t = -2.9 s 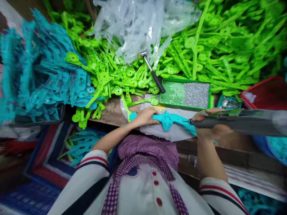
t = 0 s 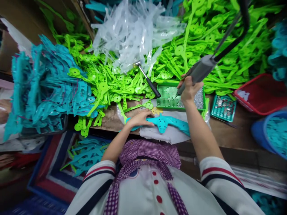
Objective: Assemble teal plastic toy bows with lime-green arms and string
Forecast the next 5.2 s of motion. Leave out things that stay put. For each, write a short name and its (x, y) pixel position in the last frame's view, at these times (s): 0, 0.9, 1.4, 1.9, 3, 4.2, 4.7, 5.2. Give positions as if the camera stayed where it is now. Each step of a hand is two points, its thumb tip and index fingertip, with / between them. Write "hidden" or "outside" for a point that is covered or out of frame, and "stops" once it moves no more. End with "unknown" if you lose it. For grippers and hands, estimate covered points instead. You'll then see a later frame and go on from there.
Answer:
gray electric screwdriver: (199, 72) (198, 72) (194, 73) (254, 100) (253, 119) (224, 75) (265, 141) (270, 149)
left hand: (154, 126)/(154, 118) (154, 126)/(154, 118) (154, 126)/(154, 118) (154, 126)/(154, 118) (154, 126)/(155, 118) (154, 124)/(154, 114) (178, 129)/(180, 121) (181, 131)/(185, 122)
right hand: (188, 77)/(182, 79) (186, 76)/(181, 78) (186, 77)/(179, 80) (248, 107)/(217, 95) (238, 122)/(217, 111) (212, 79)/(201, 80) (260, 148)/(231, 128) (247, 150)/(230, 130)

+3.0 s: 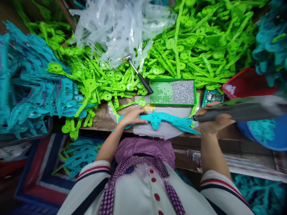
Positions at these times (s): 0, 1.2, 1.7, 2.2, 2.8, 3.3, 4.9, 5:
gray electric screwdriver: (240, 111) (213, 67) (250, 132) (257, 140) (246, 140) hidden (146, 81) (145, 82)
left hand: (148, 122)/(148, 115) (147, 120)/(147, 111) (170, 124)/(173, 116) (174, 126)/(177, 117) (174, 125)/(178, 117) (174, 126)/(177, 117) (156, 97)/(148, 86) (154, 97)/(148, 85)
right hand: (226, 115)/(207, 105) (202, 72)/(192, 73) (245, 139)/(220, 121) (233, 141)/(219, 122) (222, 137)/(214, 128) unknown

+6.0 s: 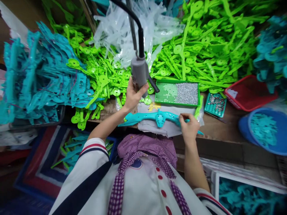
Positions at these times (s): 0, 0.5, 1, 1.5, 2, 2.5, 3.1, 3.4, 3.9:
teal toy bow with lime-green arms: (160, 118) (160, 118) (160, 117) (160, 117) (163, 124) (159, 121) (159, 120) (161, 115) (161, 119)
gray electric screwdriver: (140, 73) (117, 48) stops
left hand: (146, 87)/(140, 73) (137, 107)/(129, 96) (124, 114)/(118, 110) (125, 110)/(119, 107) (121, 123)/(119, 119) (115, 116)/(114, 116) (113, 112)/(117, 113) (116, 111)/(117, 111) (115, 113)/(115, 110)
right hand: (180, 116)/(180, 116) (180, 118)/(181, 119) (180, 119)/(181, 120) (178, 118)/(179, 118) (137, 133)/(136, 135) (129, 125)/(129, 127) (130, 124)/(129, 128) (142, 119)/(141, 118) (204, 108)/(216, 108)

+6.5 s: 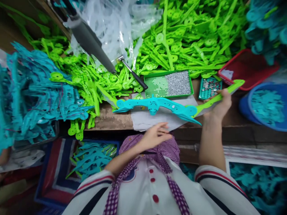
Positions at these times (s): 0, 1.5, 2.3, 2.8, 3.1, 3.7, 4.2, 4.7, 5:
teal toy bow with lime-green arms: (153, 105) (155, 112) (151, 115) (151, 115) (147, 121) (144, 124) (145, 123) stops
small hammer with black handle: (133, 73) (133, 73) (133, 73) (133, 73) (133, 73) (134, 77) (135, 69) (171, 93) (187, 131)
left hand: (168, 134)/(165, 124) (154, 129)/(153, 118) (150, 119)/(153, 109) (147, 118)/(153, 109) (142, 126)/(150, 120) (139, 129)/(150, 124) (142, 130)/(152, 123) (141, 132)/(152, 125) (141, 133)/(152, 126)
right hand: (224, 91)/(218, 92) (241, 107)/(238, 107) (232, 110)/(229, 111) (249, 109)/(221, 101) (222, 103)/(213, 103) (137, 79)/(140, 81) (137, 70)/(137, 70) (166, 97)/(166, 96) (186, 133)/(186, 132)

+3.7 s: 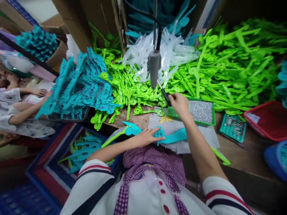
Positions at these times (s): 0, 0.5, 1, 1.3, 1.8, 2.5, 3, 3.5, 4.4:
teal toy bow with lime-green arms: (159, 134) (160, 134) (161, 136) (160, 136) (160, 135) (159, 136) (177, 133) (178, 132) (168, 134)
small hammer with black handle: (163, 91) (166, 85) (198, 115) (201, 157) (217, 160) (244, 172) (221, 148) (162, 140) (151, 135)
left hand: (153, 138)/(164, 137) (155, 140)/(167, 136) (153, 141)/(166, 139) (153, 142)/(165, 139) (152, 142)/(165, 139) (151, 140)/(164, 139) (169, 137)/(182, 136) (124, 135)/(120, 133) (125, 132)/(124, 134)
right hand: (168, 94)/(168, 96) (168, 87)/(167, 87) (194, 117)/(192, 116) (201, 159)/(199, 158) (205, 157)/(204, 160) (224, 164)/(220, 167) (218, 154)/(212, 160) (161, 142)/(164, 147) (146, 138)/(149, 141)

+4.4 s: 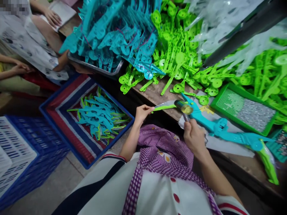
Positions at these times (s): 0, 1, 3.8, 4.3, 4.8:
teal toy bow with lime-green arms: (220, 127) (250, 123) (181, 125) (188, 121) (196, 115)
small hammer with black handle: (187, 121) (235, 69) (233, 67) stops
left hand: (156, 108)/(152, 109) (172, 93)/(166, 91) (126, 97)/(127, 99) unknown
right hand: (180, 121)/(180, 126) (248, 50)/(251, 49) unknown

